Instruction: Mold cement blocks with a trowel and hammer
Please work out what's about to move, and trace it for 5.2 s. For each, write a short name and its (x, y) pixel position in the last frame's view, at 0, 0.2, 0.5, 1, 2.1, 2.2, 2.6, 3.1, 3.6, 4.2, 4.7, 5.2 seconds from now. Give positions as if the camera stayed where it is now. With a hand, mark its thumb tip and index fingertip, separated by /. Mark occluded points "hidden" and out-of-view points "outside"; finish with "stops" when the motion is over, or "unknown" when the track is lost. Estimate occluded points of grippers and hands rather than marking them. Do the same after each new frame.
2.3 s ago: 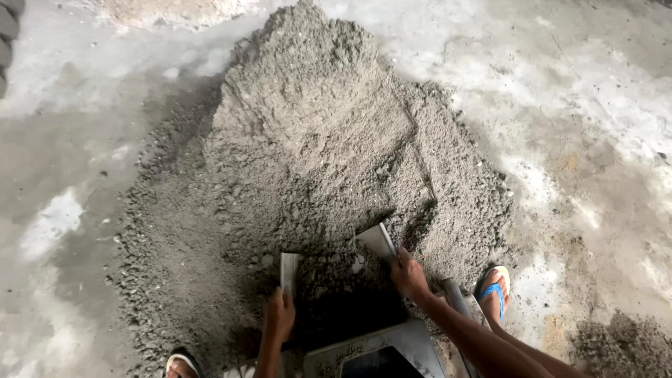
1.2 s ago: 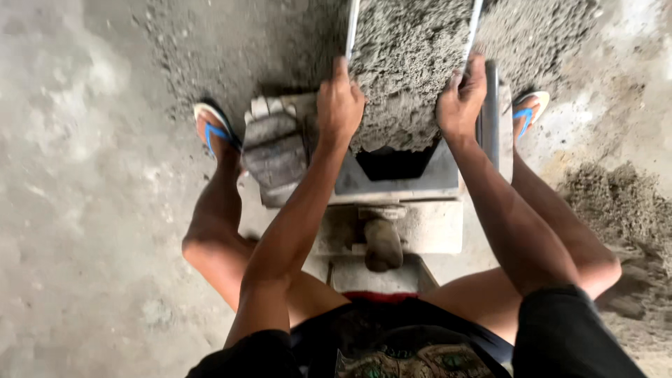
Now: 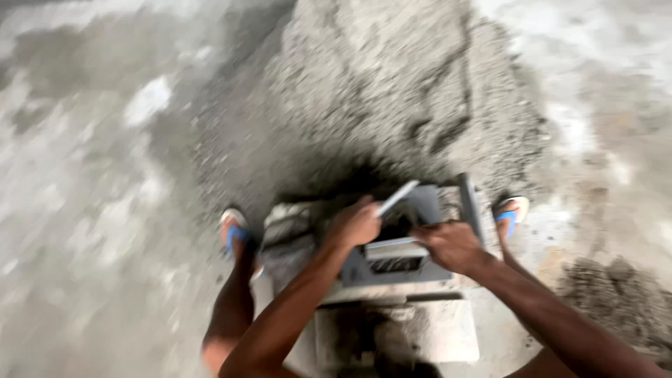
small flat metal scraper plate: (396, 198) (328, 156) (319, 156) (319, 172) (358, 197) (356, 187) (304, 210) (324, 147) (318, 172) (352, 204) (370, 192) (347, 151)
small flat metal scraper plate: (396, 249) (401, 179) (372, 184) (367, 183) (431, 188) (437, 233) (503, 225) (402, 151) (388, 182) (389, 222) (427, 265) (432, 161)
left hand: (377, 224)/(376, 209) (331, 169)/(321, 157) (323, 155)/(309, 144) (325, 175)/(312, 166) (371, 239)/(354, 216) (348, 218)/(345, 197) (303, 239)/(295, 218) (324, 155)/(317, 136) (317, 173)/(305, 159) (354, 239)/(347, 217) (359, 217)/(360, 197) (332, 172)/(336, 152)
right hand: (423, 239)/(405, 232) (431, 176)/(417, 154) (383, 174)/(377, 169) (377, 171)/(368, 168) (444, 230)/(442, 225) (469, 263)/(465, 254) (506, 252)/(511, 259) (416, 143)/(421, 146) (389, 167)/(386, 157) (424, 226)/(401, 222) (448, 281)/(426, 268) (446, 174)/(442, 152)

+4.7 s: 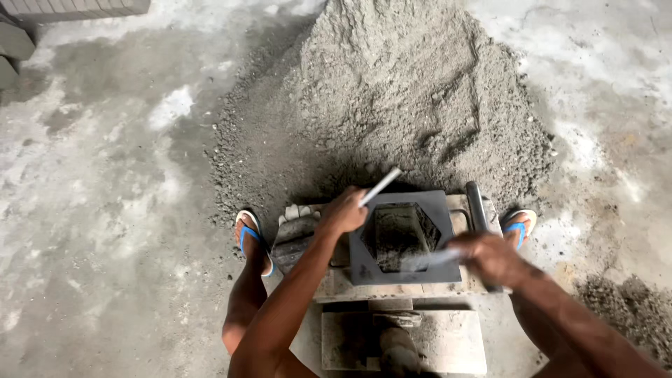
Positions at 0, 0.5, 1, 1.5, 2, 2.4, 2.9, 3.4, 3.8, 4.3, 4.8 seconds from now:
small flat metal scraper plate: (378, 188) (358, 149) (373, 153) (353, 169) stops
small flat metal scraper plate: (430, 259) (438, 160) (412, 152) (419, 166) stops
light wooden hexagonal tamper with handle: (257, 373) (257, 373) (257, 373) (257, 373) (257, 373) (257, 373) (257, 373) (257, 373) (260, 371) (191, 317) (392, 221)
left hand: (366, 208)/(368, 190) (342, 167)/(347, 148) (376, 141)/(368, 141) (360, 199)/(383, 188) (391, 226)/(399, 207) (391, 230)/(405, 211) (306, 211)/(303, 195) (146, 346)/(152, 319) (280, 376)/(252, 356) (189, 309)/(177, 297) (421, 226)/(399, 199)
right hand: (450, 267)/(428, 253) (451, 167)/(447, 147) (411, 136)/(424, 137) (461, 199)/(449, 204) (453, 240)/(468, 217) (464, 239)/(458, 225) (330, 226)/(330, 205) (203, 306)/(199, 290) (219, 354)/(214, 349) (357, 234)/(353, 220) (470, 224)/(489, 222)

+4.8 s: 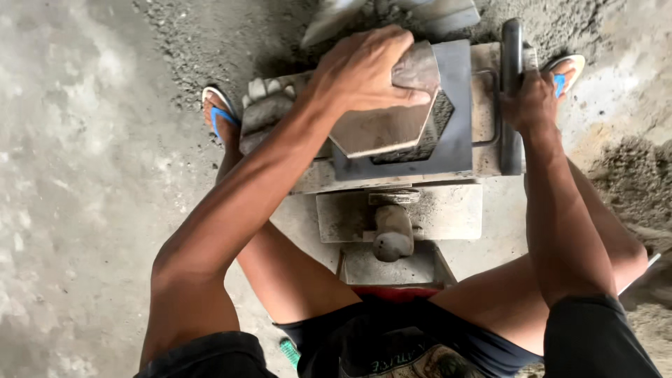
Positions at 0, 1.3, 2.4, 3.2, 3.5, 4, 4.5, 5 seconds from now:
dark metal pipe used as a hammer: (511, 97) (456, 146) (489, 155) (475, 109) stops
light wooden hexagonal tamper with handle: (386, 100) (408, 106) (401, 110) (256, 206) (198, 244) (256, 275) (256, 275) hidden
left hand: (426, 103)/(397, 63) (380, 111)/(378, 76) (413, 130)/(396, 88) unknown
right hand: (494, 86)/(520, 81) (454, 116)/(452, 129) (482, 143)/(477, 128) (414, 104)/(383, 73) (200, 230)/(196, 230) (306, 194)/(303, 171) (432, 113)/(428, 68) outside

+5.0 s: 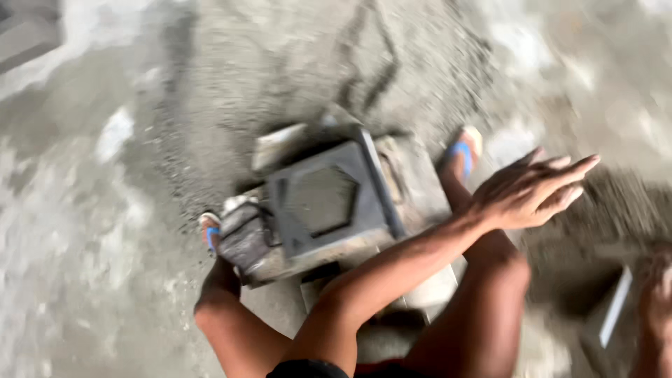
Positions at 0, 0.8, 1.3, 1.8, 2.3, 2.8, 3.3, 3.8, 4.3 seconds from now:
wide rectangular metal trowel plate: (610, 308) outside (543, 366) (663, 297) (368, 184) (353, 187) (339, 190) (327, 192) (338, 165)
left hand: (577, 192)/(596, 156) outside outside (571, 181)/(590, 172) (281, 204)/(277, 186) (268, 217)/(267, 194) (242, 237)/(249, 214) (294, 195)/(287, 176) (297, 196)/(290, 177)
right hand: (652, 268)/(657, 249) outside (537, 336)/(537, 344) (618, 296)/(633, 302) (391, 205)/(384, 193) unknown

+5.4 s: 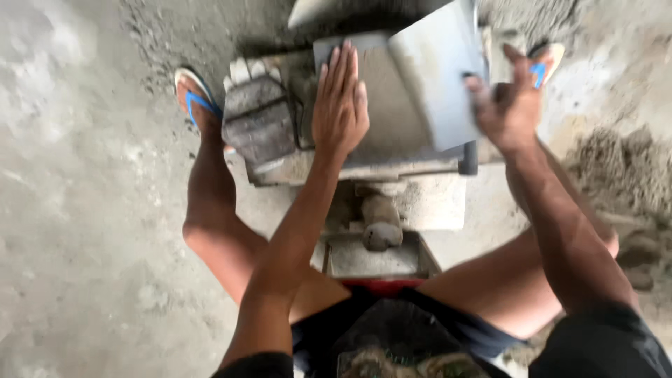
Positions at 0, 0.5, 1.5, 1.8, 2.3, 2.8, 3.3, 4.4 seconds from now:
wide rectangular metal trowel plate: (441, 76) (468, 83) outside outside (605, 267) stops
dark metal pipe used as a hammer: (469, 152) (469, 152) (469, 152) (469, 152) (469, 152) (469, 152) (469, 152) (472, 112)
dark hexagonal press plate with handle: (259, 120) (259, 120) (259, 120) (259, 120) (259, 120) (259, 120) (259, 130) (394, 108)
left hand: (363, 84)/(356, 51) (366, 87)/(356, 54) outside (660, 268)/outside outside (254, 88)/(253, 65) (282, 134)/(260, 114) (415, 128)/(398, 94)
right hand: (470, 75)/(502, 57) (479, 98)/(487, 105) outside (660, 292)/outside outside (343, 111)/(331, 83) (375, 138)/(369, 125) (493, 131)/(494, 117)

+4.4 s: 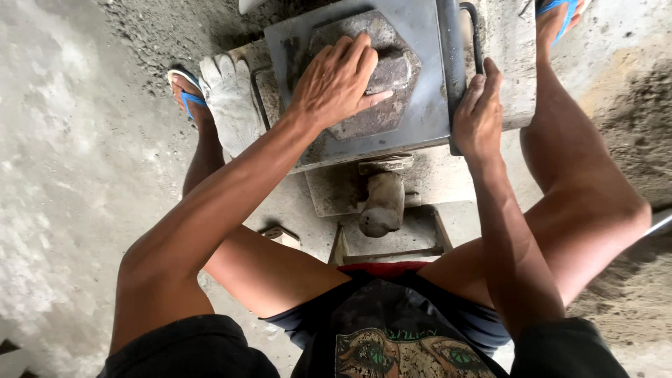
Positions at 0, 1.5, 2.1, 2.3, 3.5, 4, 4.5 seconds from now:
dark metal pipe used as a hammer: (454, 63) (343, 166) (338, 168) (341, 162) (484, 38) (449, 46) (449, 46)
dark hexagonal press plate with handle: (362, 73) (345, 74) (345, 74) (345, 74) (345, 74) (352, 113) (289, 100)
square metal mold with hexagonal cavity: (359, 76) (359, 76) (359, 76) (359, 76) (362, 79) (372, 107) (326, 92)
left hand: (391, 92)/(365, 56) (365, 140)/(303, 56) (366, 134)/(303, 48) (363, 132)/(298, 48) (260, 67)/(268, 83) (269, 104)/(274, 111) (218, 90)/(216, 80)
right hand: (481, 82)/(485, 63) (356, 115)/(367, 112) (360, 103)/(366, 137) (365, 88)/(371, 119) (489, 50)/(514, 43) (458, 31)/(454, 30) (437, 87)/(429, 101)

